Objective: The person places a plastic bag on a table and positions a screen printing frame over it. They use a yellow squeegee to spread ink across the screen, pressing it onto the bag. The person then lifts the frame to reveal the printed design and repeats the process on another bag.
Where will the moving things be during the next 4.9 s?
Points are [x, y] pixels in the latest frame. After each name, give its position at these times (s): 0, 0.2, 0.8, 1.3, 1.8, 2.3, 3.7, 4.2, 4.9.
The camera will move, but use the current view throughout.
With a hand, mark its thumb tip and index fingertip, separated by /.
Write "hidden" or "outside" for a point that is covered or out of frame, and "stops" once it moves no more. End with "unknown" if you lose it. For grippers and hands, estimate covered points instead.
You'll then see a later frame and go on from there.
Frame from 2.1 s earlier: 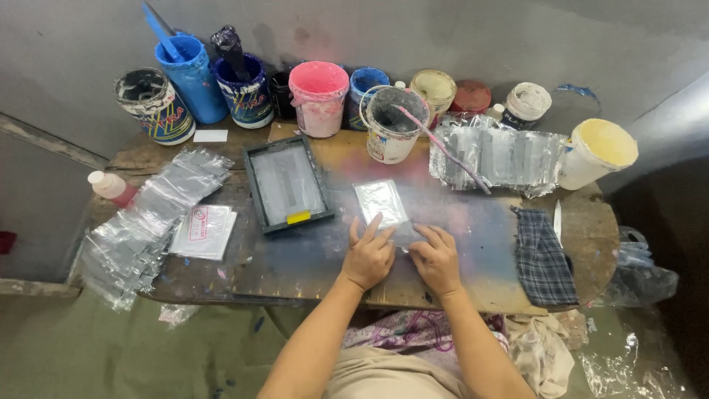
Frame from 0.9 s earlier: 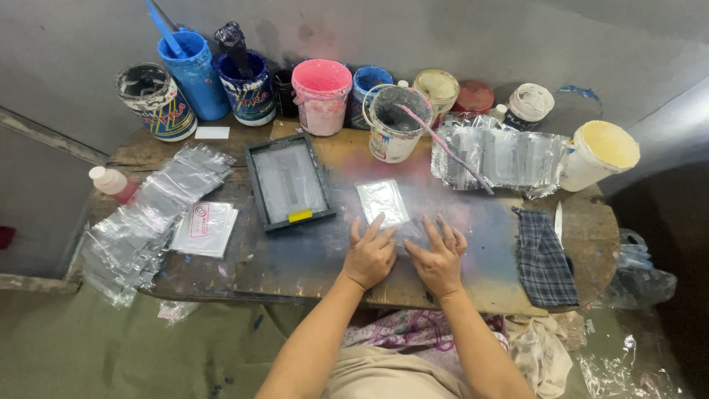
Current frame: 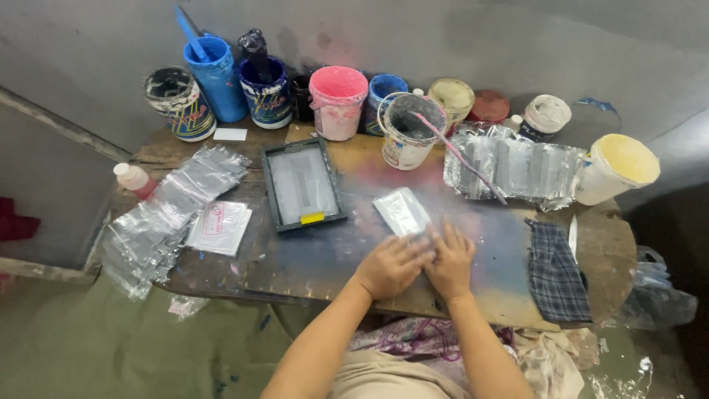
stack of folded clear plastic bags: [402, 213] [404, 216] [409, 243] [400, 244] [404, 247] [396, 239] [397, 248] stops
small white card: hidden hidden hidden hidden hidden [406, 239] [524, 238] [550, 244] [550, 244]
left hand: [424, 270]/[433, 254] [377, 223]/[360, 205] [383, 234]/[374, 213] [377, 232]/[375, 224] [375, 231]/[376, 229] [375, 223]/[379, 217] [385, 236]/[381, 223] [386, 236]/[382, 223] [393, 237]/[387, 222]
right hand: [425, 251]/[427, 229] [433, 247]/[432, 250] [448, 249]/[446, 246] [433, 250]/[428, 248] [419, 256]/[423, 255] [422, 251]/[423, 250] [536, 252]/[534, 255] [459, 252]/[474, 244] [409, 232]/[405, 236]

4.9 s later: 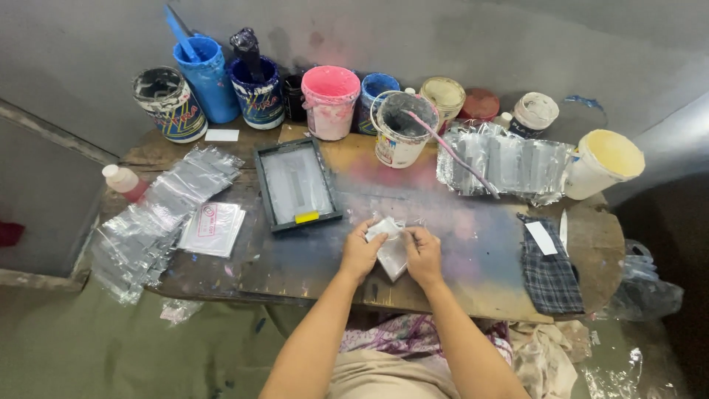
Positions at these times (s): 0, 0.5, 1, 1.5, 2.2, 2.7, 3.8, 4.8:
stack of folded clear plastic bags: [389, 247] [397, 253] [382, 252] [387, 251] [388, 250] [312, 222] [232, 218] [232, 218]
long clear plastic bag strip: hidden [422, 227] [444, 224] [406, 238] [433, 197] [441, 233] [438, 235] [428, 228]
left hand: [388, 237]/[381, 221] [390, 243]/[381, 226] [364, 246]/[361, 231] [375, 241]/[367, 224] [376, 240]/[372, 234] [298, 224]/[295, 223] [410, 268]/[405, 248] [376, 241]/[376, 241]
right hand: [403, 231]/[399, 235] [443, 231]/[436, 232] [464, 230]/[458, 233] [404, 252]/[410, 243] [446, 206]/[429, 203] [462, 226]/[460, 224] [481, 232]/[487, 235] [483, 238]/[477, 245]

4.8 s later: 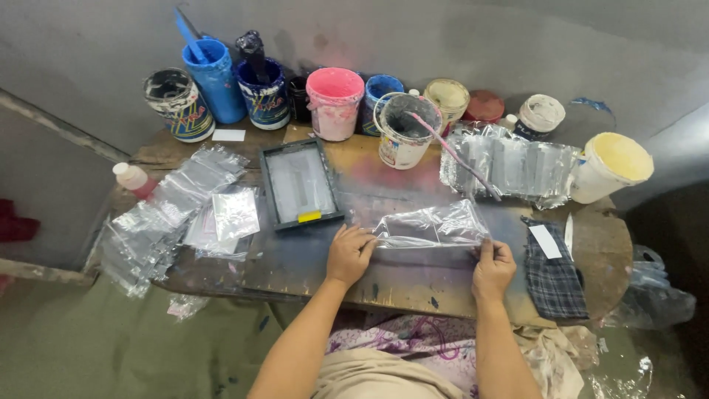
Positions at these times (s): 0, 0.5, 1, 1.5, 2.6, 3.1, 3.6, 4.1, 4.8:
long clear plastic bag strip: [430, 227] [421, 234] [410, 238] [398, 247] [405, 238] [416, 238] [425, 231] [413, 218] [413, 221]
left hand: [378, 240]/[377, 240] [378, 247]/[374, 238] [418, 244]/[417, 243] [315, 232]/[319, 230] [267, 213]/[247, 204] [399, 262]/[391, 238] [401, 246]/[389, 223] [387, 232]/[365, 209] [383, 233]/[370, 220]
right hand: [485, 238]/[480, 245] [481, 241]/[484, 240] [470, 241]/[468, 257] [475, 241]/[470, 255] [469, 240]/[470, 263] [440, 246]/[454, 231] [446, 255]/[455, 238] [448, 242]/[463, 219] [457, 241]/[464, 236]

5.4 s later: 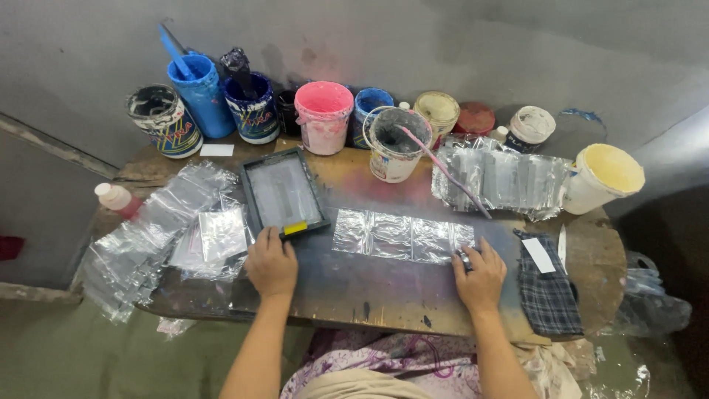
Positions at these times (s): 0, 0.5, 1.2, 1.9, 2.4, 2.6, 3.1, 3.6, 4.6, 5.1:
black screen printing frame: [284, 194] [288, 191] [354, 223] [354, 226] [351, 228] stops
yellow squeegee: [295, 228] [299, 232] [351, 263] [354, 267] [347, 270] [348, 270] [347, 266] [341, 264] [346, 266] [346, 267]
left hand: [286, 245]/[275, 229] [278, 243]/[276, 239] [321, 265]/[329, 258] [325, 273]/[315, 252] [317, 270]/[311, 254] [318, 271]/[312, 255] [318, 269]/[312, 251] [311, 264]/[305, 250] stops
right hand: [453, 256]/[463, 248] [454, 256]/[463, 249] [382, 273]/[390, 256] [386, 283]/[391, 262] [379, 288]/[385, 269] [380, 287]/[387, 268] [378, 282]/[386, 264] [376, 280]/[381, 260] [379, 280]/[384, 267] [378, 282]/[383, 269]

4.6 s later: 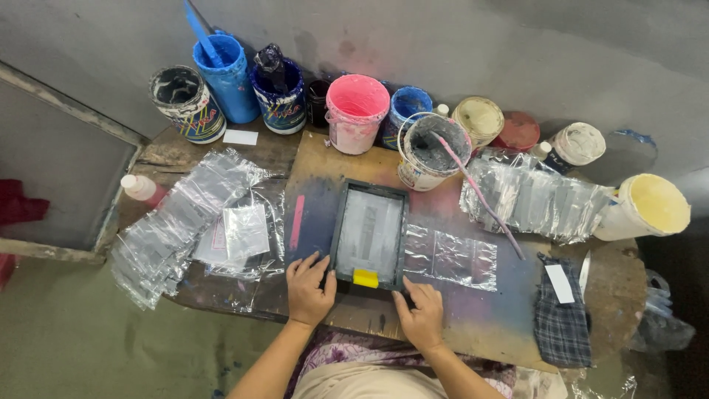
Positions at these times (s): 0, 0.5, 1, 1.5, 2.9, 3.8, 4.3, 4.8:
yellow squeegee: [366, 278] [365, 280] [364, 279] [364, 279] [370, 254] [376, 217] [373, 252] [377, 273]
left hand: [331, 272]/[330, 260] [331, 273]/[329, 260] [329, 272]/[330, 261] [321, 254]/[317, 240] [356, 224]/[346, 197] [351, 221]/[339, 193] stops
right hand: [396, 294]/[402, 280] [395, 295]/[401, 282] [394, 296]/[401, 282] [403, 293]/[410, 280] [381, 258]/[375, 254] [384, 219]/[380, 216] [385, 258]/[378, 253] [385, 276]/[383, 270]

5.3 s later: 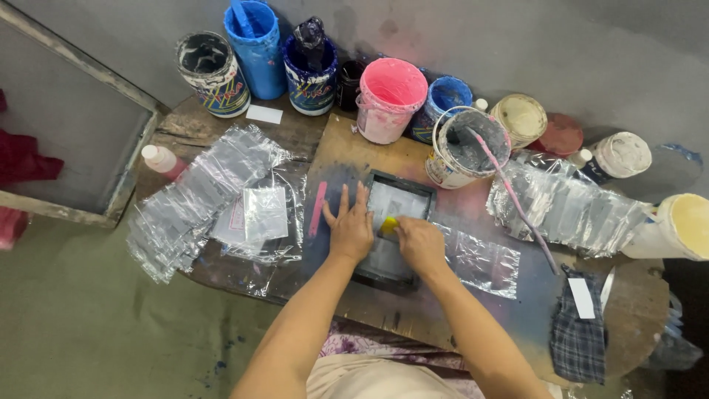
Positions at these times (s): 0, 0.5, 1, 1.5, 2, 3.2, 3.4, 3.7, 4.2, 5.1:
yellow squeegee: [390, 224] [404, 200] [385, 256] [393, 214] [405, 208] [382, 263] [385, 252] [397, 188] [382, 254] [378, 250]
right hand: [394, 229]/[396, 223] [411, 203]/[410, 198] [394, 262]/[388, 259] [403, 220]/[398, 218] [418, 216]/[414, 218] [400, 274]/[386, 262] [398, 260]/[397, 259] [409, 195]/[406, 193] [394, 266]/[385, 256] [391, 253]/[384, 251]

